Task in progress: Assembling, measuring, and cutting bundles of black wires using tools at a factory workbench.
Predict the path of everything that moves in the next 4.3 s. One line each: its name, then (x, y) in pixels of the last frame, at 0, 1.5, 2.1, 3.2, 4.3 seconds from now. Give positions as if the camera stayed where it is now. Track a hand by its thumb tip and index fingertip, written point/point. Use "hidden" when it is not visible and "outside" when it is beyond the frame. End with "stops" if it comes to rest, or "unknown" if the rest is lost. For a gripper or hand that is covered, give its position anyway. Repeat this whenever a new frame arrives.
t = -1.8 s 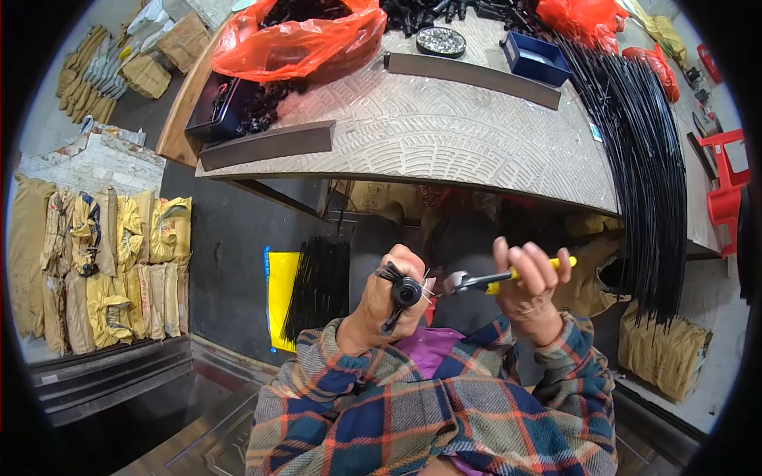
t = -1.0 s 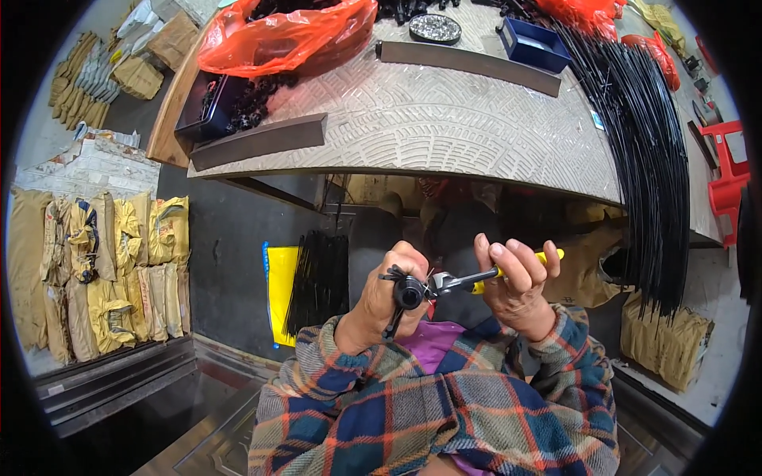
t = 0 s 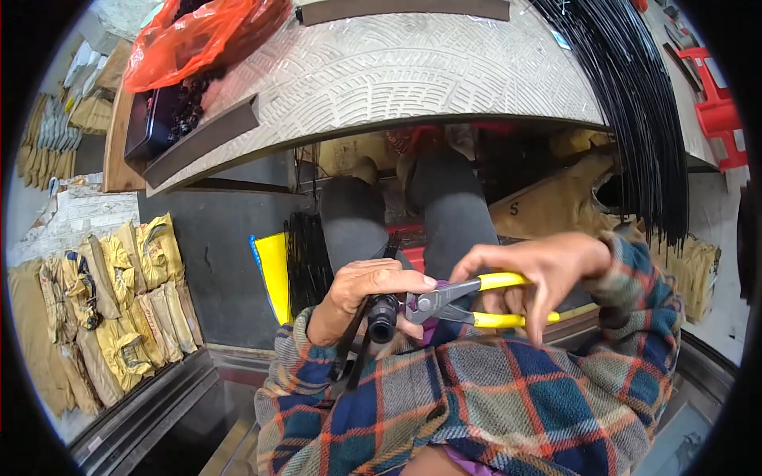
yellow-handled end-cutting pliers: (470, 302) (431, 253) (393, 220) (433, 288) (428, 273)
wired bundle of black umbrella ribs with runner: (379, 319) (357, 281) (305, 291) (328, 298) (343, 243)
left hand: (416, 350)/(428, 284) (412, 308)/(380, 230) (365, 269)/(308, 199) (378, 332)/(392, 261) (306, 261)/(389, 226)
right hand: (511, 334)/(468, 295) (451, 263)/(445, 246) (416, 204)/(378, 192) (486, 292)/(443, 276) (477, 283)/(472, 306)

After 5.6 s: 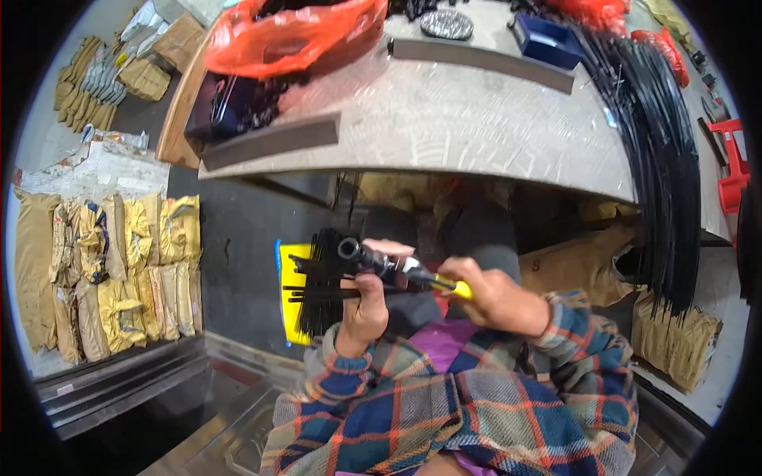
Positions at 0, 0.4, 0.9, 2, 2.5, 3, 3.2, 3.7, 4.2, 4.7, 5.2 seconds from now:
yellow-handled end-cutting pliers: (438, 282) (471, 5) outside (490, 118) (511, 234) (513, 298) (525, 278) (516, 271) (466, 284) (462, 273) (452, 282)
wired bundle of black umbrella ribs with runner: (369, 264) (383, 261) (382, 251) (387, 259) (412, 324) (415, 325) (417, 327) (401, 327) (364, 292) (377, 296) (374, 295)
left hand: (365, 282)/(399, 252) (383, 267)/(418, 243) (376, 260)/(408, 238) (381, 270)/(418, 239) (418, 342)/(443, 290) (423, 345)/(446, 293) (421, 345)/(445, 295) (402, 343)/(428, 291) (369, 314)/(403, 267) (377, 315)/(410, 268) (372, 315)/(407, 262)
right hand: (452, 300)/(449, 270) (479, 39)/(489, 38) (454, 26)/(466, 20) (471, 187)/(468, 195) (452, 305)/(453, 296) (457, 305)/(457, 303) (448, 319)/(453, 317) (427, 317)/(433, 310) (498, 284)/(487, 268) (501, 264)/(480, 231) (496, 287)/(475, 271)

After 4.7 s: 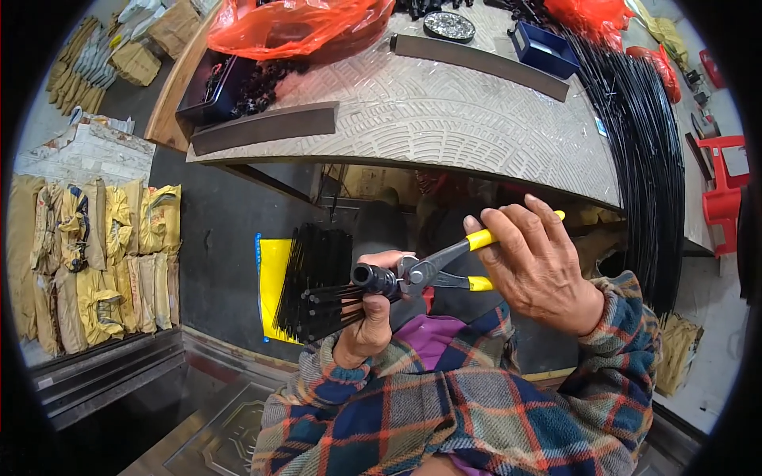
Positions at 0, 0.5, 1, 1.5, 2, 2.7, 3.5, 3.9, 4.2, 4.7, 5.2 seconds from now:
yellow-handled end-cutting pliers: (458, 264) (448, 274) (476, 300) (488, 132) (497, 130) stops
wired bundle of black umbrella ribs with runner: (371, 286) (368, 286) (383, 309) (388, 304) (477, 245) (417, 269) (396, 285) (400, 244) (484, 242) (539, 232) (563, 227)
round black plastic notched cap: hidden hidden hidden hidden hidden hidden hidden (390, 172) (493, 199) (559, 190) (573, 189)
left hand: (374, 305)/(404, 259) (368, 305)/(400, 254) (387, 333)/(413, 278) (417, 316)/(401, 273) (308, 233)/(349, 227) (434, 272)/(415, 238) (411, 298)/(414, 280) (414, 250)/(403, 223) (498, 240)/(493, 218) (547, 227)/(546, 208) (568, 219)/(567, 204)
right hand: (495, 258)/(477, 224) (488, 282)/(469, 264) (516, 314)/(498, 304) (503, 166)/(507, 142) (553, 255)/(511, 209) (425, 284)/(423, 245) (301, 75)/(313, 63) (404, 179)/(403, 152) (504, 210)/(508, 197) (566, 208)/(558, 184) (582, 194)/(574, 182)

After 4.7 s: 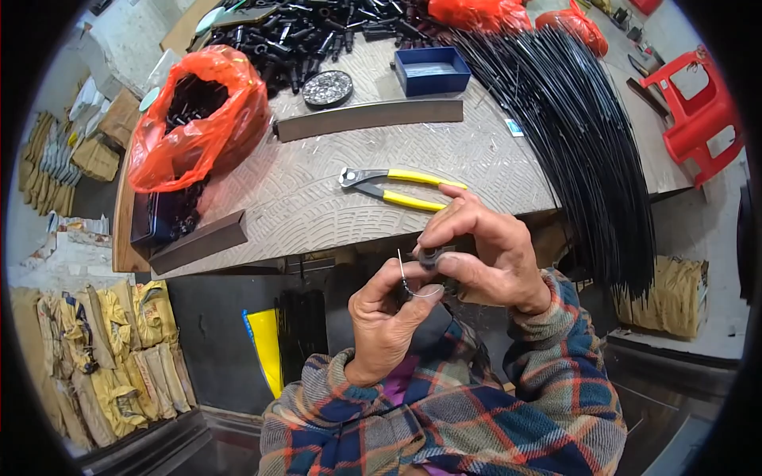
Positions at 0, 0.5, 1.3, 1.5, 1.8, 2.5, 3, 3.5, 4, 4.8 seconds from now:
wired bundle of black umbrella ribs with runner: (426, 297) (457, 281) (418, 272) (404, 269) (401, 274) (348, 331) (324, 375) (337, 390) (337, 366) (331, 383)
round black plastic notched cap: (430, 256) (456, 241) (422, 252) (410, 253) (407, 257) (342, 320) (321, 367) (336, 382) (334, 360) (322, 385)
left hand: (437, 289)/(429, 272) (464, 270)/(457, 255) (427, 280)/(412, 250) (409, 281)/(396, 247) (407, 278)/(388, 239) (345, 340)/(331, 308) (323, 384)/(316, 356) (333, 397)/(331, 372) (337, 372)/(327, 351) (338, 388)/(320, 359)
right hand: (441, 272)/(428, 249) (468, 244)/(459, 231) (422, 270)/(431, 243) (426, 262)/(427, 246) (424, 260)/(417, 250) (356, 340)/(358, 321) (345, 380)/(345, 358) (356, 394)/(352, 365) (346, 364)/(342, 342) (348, 361)/(338, 353)

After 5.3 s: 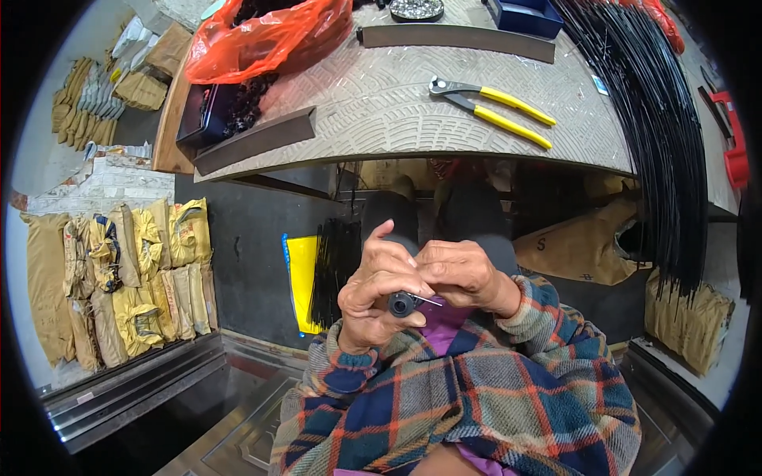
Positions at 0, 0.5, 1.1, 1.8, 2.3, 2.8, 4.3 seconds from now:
yellow-handled end-cutting pliers: (486, 105) (477, 99) (458, 225) (477, 298) (479, 276) (479, 311) outside
wired bundle of black umbrella ribs with runner: (405, 305) (395, 274) (382, 267) (401, 306) (413, 305) (411, 312) (410, 262)
round black plastic notched cap: (401, 303) (392, 269) (381, 263) (401, 305) (410, 304) (409, 312) (410, 259)
left hand: (431, 331)/(423, 291) (375, 293)/(422, 247) (358, 288)/(410, 252) (424, 344)/(434, 254) (446, 344)/(440, 271) (433, 355)/(450, 292) (392, 271)/(433, 229)
right hand: (422, 288)/(412, 277) (487, 118)/(508, 101) (483, 188)/(443, 173) (522, 323)/(518, 284) (518, 259)/(496, 242) (520, 344)/(494, 290) (448, 19)/(456, 17)

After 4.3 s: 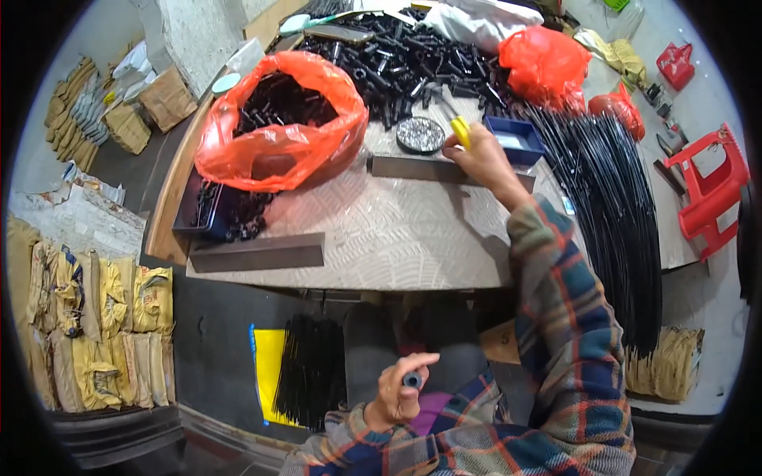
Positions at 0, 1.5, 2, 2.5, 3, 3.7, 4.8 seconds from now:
yellow-handled end-cutting pliers: (452, 117) (473, 361) (477, 384) (438, 374) (431, 371) (458, 391) (504, 228)
wired bundle of black umbrella ribs with runner: (411, 383) (401, 405) (401, 418) (364, 402) (367, 401) (384, 405) (281, 356)
round black plastic notched cap: (411, 381) (401, 403) (399, 417) (362, 399) (366, 399) (383, 403) (279, 350)
left hand: (402, 394)/(424, 354) (390, 423)/(414, 383) (390, 435)/(412, 393) (348, 421)/(384, 381) (354, 420)/(386, 375) (373, 424)/(412, 377) (280, 357)/(275, 343)
right hand: (437, 154)/(443, 150) (416, 411)/(418, 401) (407, 416)/(412, 409) (454, 366)/(439, 357) (456, 361)/(434, 338) (494, 402)/(469, 391) (560, 253)/(560, 219)

